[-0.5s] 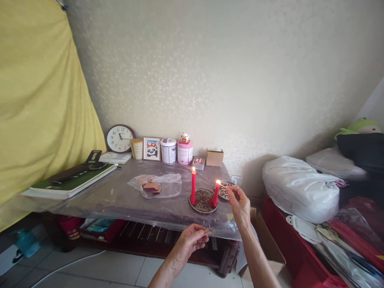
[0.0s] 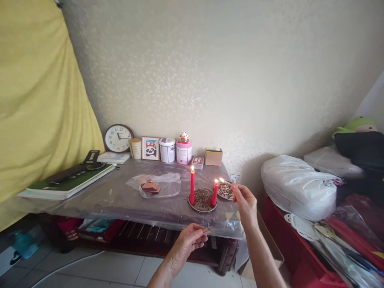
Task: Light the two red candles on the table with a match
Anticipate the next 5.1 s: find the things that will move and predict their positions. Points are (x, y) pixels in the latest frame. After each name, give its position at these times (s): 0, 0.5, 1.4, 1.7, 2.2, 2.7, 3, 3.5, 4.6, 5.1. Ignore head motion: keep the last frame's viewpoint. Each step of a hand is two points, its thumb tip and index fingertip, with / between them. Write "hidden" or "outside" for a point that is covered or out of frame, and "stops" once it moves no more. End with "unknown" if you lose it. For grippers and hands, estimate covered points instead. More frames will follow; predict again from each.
wooden match: (227, 182) (253, 185) (244, 192) (242, 193) (242, 192) (245, 190) (290, 193) (252, 200) (237, 196) hidden
right hand: (233, 185)/(232, 188) (255, 191)/(250, 193) (249, 193)/(248, 196) (247, 194)/(246, 196) (246, 195)/(247, 195) (250, 194)/(249, 194) (275, 193)/(267, 195) (257, 201)/(256, 202) (241, 196)/(239, 197) (250, 197)/(247, 196)

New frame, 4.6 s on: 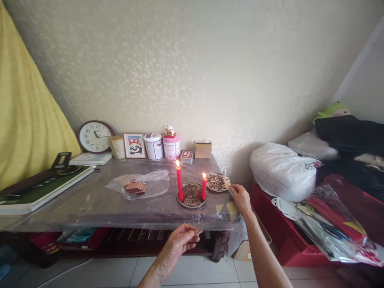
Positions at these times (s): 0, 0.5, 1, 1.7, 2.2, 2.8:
small brown match striker: (197, 232) (197, 232) (197, 237) (197, 239) stops
left hand: (193, 232)/(195, 233) (192, 232)/(194, 234) (194, 239)/(196, 240) (194, 241)/(194, 240) stops
right hand: (231, 187)/(229, 188) (240, 187)/(236, 186) (201, 238)/(200, 238) (196, 244)/(195, 242) stops

